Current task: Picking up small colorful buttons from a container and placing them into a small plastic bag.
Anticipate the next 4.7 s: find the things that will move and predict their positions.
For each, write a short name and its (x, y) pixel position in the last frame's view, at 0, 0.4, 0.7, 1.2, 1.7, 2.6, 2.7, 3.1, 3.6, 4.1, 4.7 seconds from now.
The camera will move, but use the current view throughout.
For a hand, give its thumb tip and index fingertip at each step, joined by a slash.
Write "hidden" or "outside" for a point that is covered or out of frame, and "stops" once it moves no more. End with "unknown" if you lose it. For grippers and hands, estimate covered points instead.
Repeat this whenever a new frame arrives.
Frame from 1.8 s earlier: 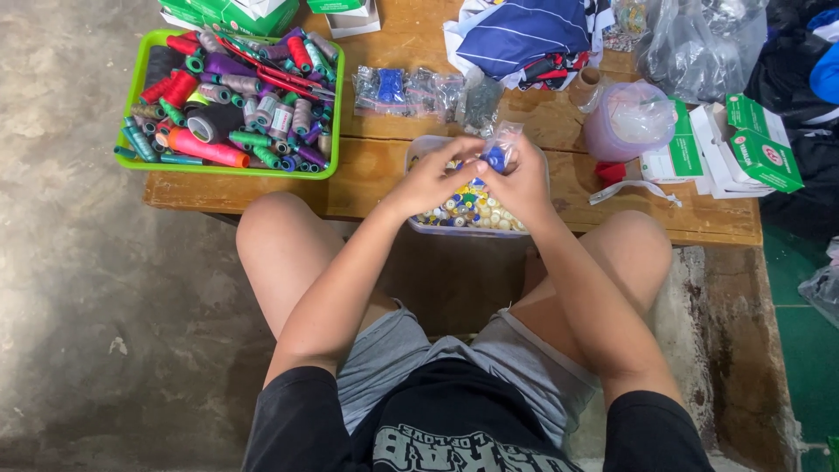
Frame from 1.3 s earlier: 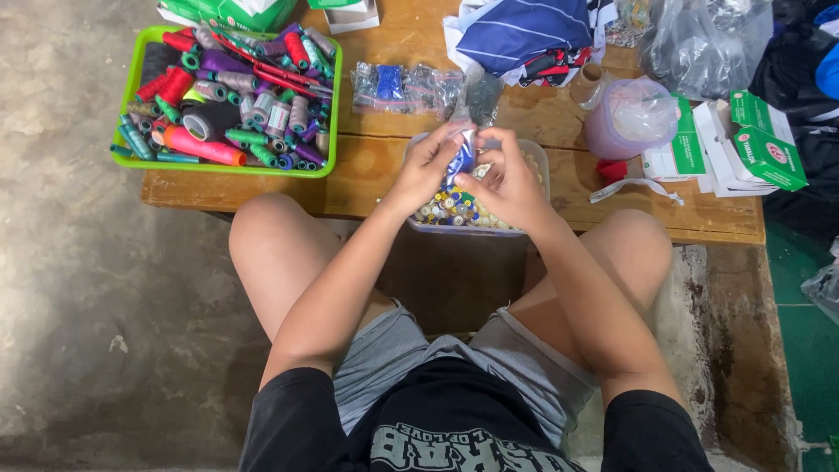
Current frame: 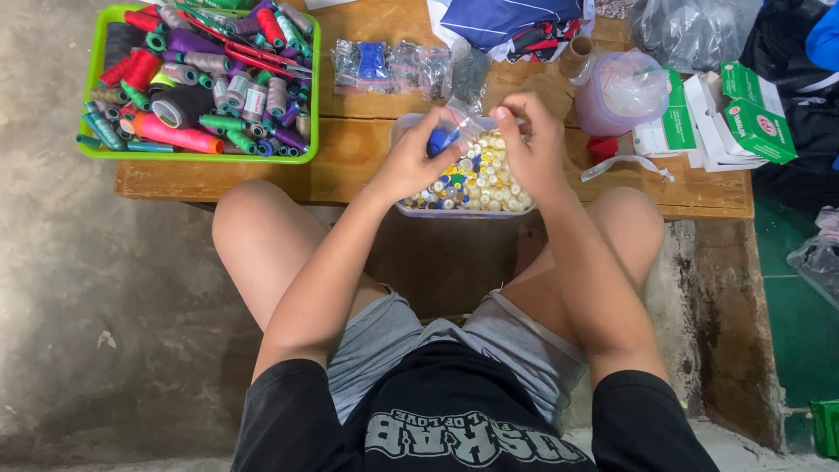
left hand: (462, 149)/(458, 126) (466, 136)/(453, 124) (461, 136)/(449, 130) (463, 137)/(450, 131) (470, 141)/(459, 131) (469, 142)/(457, 134) (470, 140)/(458, 136) (466, 141)/(455, 133) (463, 140)/(448, 130) (477, 151)/(460, 123) (477, 152)/(463, 144)
right hand: (502, 109)/(501, 110) (477, 158)/(470, 158) (475, 169)/(471, 163) (486, 156)/(483, 148) (487, 162)/(478, 158) (469, 154)/(478, 166) (468, 155)/(475, 163) (463, 153)/(473, 166) (487, 112)/(486, 118) (481, 121)/(476, 116) (480, 124)/(492, 118)

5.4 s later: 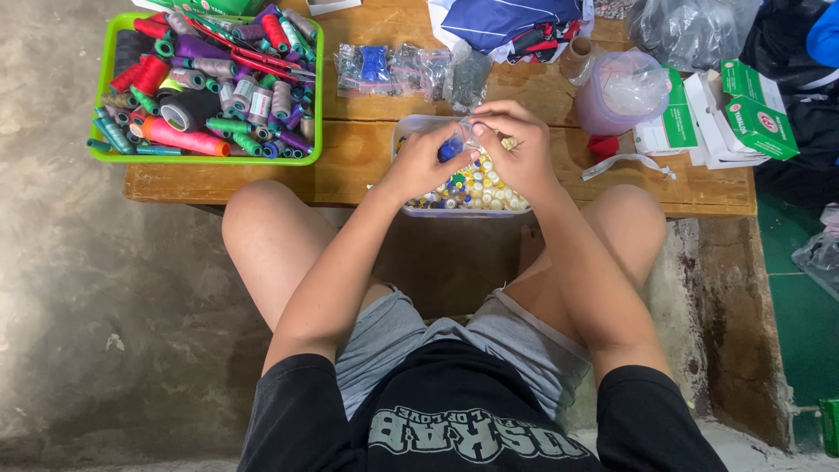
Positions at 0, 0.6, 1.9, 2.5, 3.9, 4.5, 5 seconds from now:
small plastic bag of blue buttons: (455, 144) (456, 145) (502, 172) (490, 159) (470, 153) (428, 94) (440, 100)
left hand: (479, 151)/(461, 146) (481, 158)/(467, 149) (523, 183)/(518, 171) (514, 171)/(508, 160) (496, 165)/(500, 147) (460, 103)/(452, 85) (468, 109)/(465, 90)
right hand: (477, 123)/(468, 120) (509, 153)/(507, 126) (628, 291)/(613, 291) (750, 202)/(730, 196) (531, 162)/(517, 137) (523, 67)/(498, 122) (518, 100)/(515, 41)

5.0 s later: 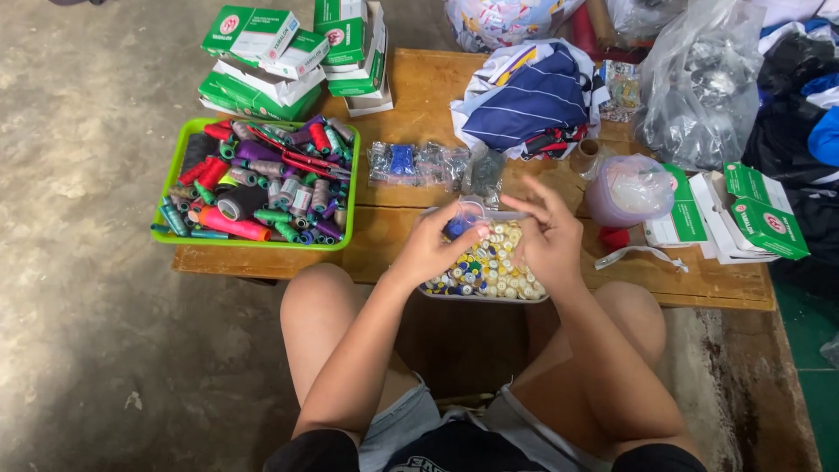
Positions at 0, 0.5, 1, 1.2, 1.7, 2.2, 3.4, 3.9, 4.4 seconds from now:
small plastic bag of blue buttons: (460, 223) (459, 231) (452, 224) (427, 203) (421, 210) (436, 215) (445, 217) (457, 226) (461, 230)
left hand: (485, 232)/(482, 214) (481, 236)/(479, 220) (476, 226)/(471, 218) (442, 207)/(442, 202) (445, 209)/(440, 200) (462, 215)/(444, 217) (470, 219)/(454, 219) (478, 230)/(461, 224) (478, 236)/(464, 228)
right hand: (530, 222)/(527, 176) (517, 210)/(516, 187) (503, 235)/(487, 221) (489, 247)/(482, 241) (438, 254)/(427, 241) (472, 263)/(467, 262) (485, 224)/(485, 211) (487, 219)/(493, 209) (483, 224)/(489, 213)

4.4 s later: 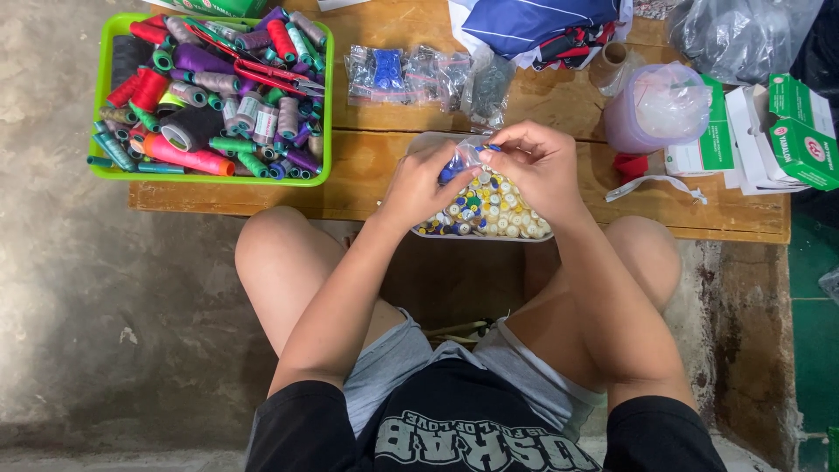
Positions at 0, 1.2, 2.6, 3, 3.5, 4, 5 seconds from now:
small plastic bag of blue buttons: (458, 164) (447, 158) (452, 169) (438, 154) (439, 155) (458, 165) (441, 149)
blue button: (493, 148) (513, 132) (486, 161) (507, 151) (514, 148) (494, 146) hidden
left hand: (478, 172)/(462, 161) (472, 163)/(455, 153) (473, 181)/(465, 175) (461, 157)/(444, 164) (460, 161)/(447, 162) (480, 175)/(472, 169) (463, 152)/(456, 141)
right hand: (484, 158)/(492, 144) (500, 137)/(507, 129) (484, 161)/(476, 158) (500, 159)/(496, 151) (503, 158)/(504, 162) (477, 145)/(465, 123) (466, 206)/(459, 196)

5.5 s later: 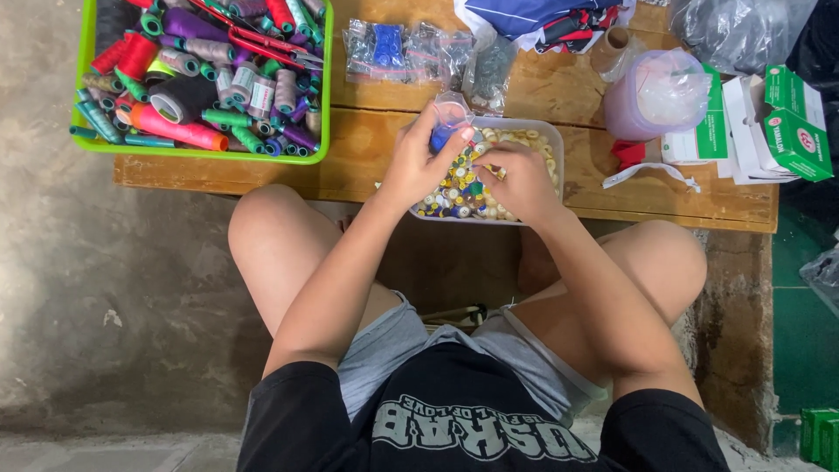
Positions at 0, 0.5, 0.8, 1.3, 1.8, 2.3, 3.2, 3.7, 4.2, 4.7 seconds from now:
small plastic bag of blue buttons: (444, 127) (447, 127) (448, 130) (450, 131) (453, 132) (451, 132) (459, 143) (466, 153) (472, 160) (472, 160)
blue button: hidden hidden hidden (491, 168) (470, 177) (464, 175) (503, 133) (493, 134) (491, 141) hidden
left hand: (471, 131)/(461, 119) (476, 133)/(464, 122) (476, 134)/(464, 122) (480, 133)/(465, 126) (485, 132)/(464, 125) (485, 134)/(461, 118) (481, 149)/(466, 135) (486, 166)/(470, 137) (488, 170)/(478, 147) (488, 169)/(478, 152)
right hand: (481, 166)/(473, 166) (468, 193)/(465, 187) (467, 197)/(465, 193) (493, 168)/(486, 168) (480, 181)/(475, 179) (470, 182)/(466, 177) (514, 138)/(510, 136) (501, 141)/(501, 142) (500, 144)/(502, 150) (494, 157)/(486, 146)

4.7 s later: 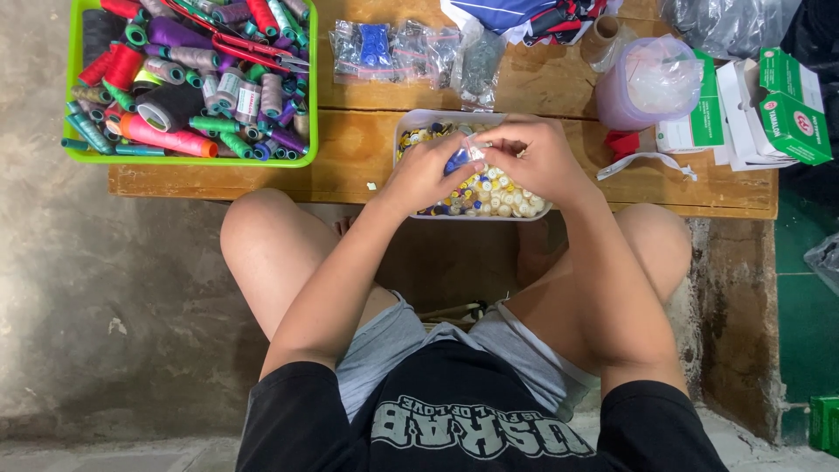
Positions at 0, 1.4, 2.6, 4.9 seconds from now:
small plastic bag of blue buttons: (461, 157) (454, 147) (473, 150) (481, 138)
left hand: (478, 166)/(468, 149) (481, 152)/(465, 153) (484, 167)/(478, 136) (240, 196)/(211, 155)
right hand: (482, 153)/(474, 143) (509, 117)/(501, 120) (493, 156)/(494, 154) (492, 131)/(492, 128)

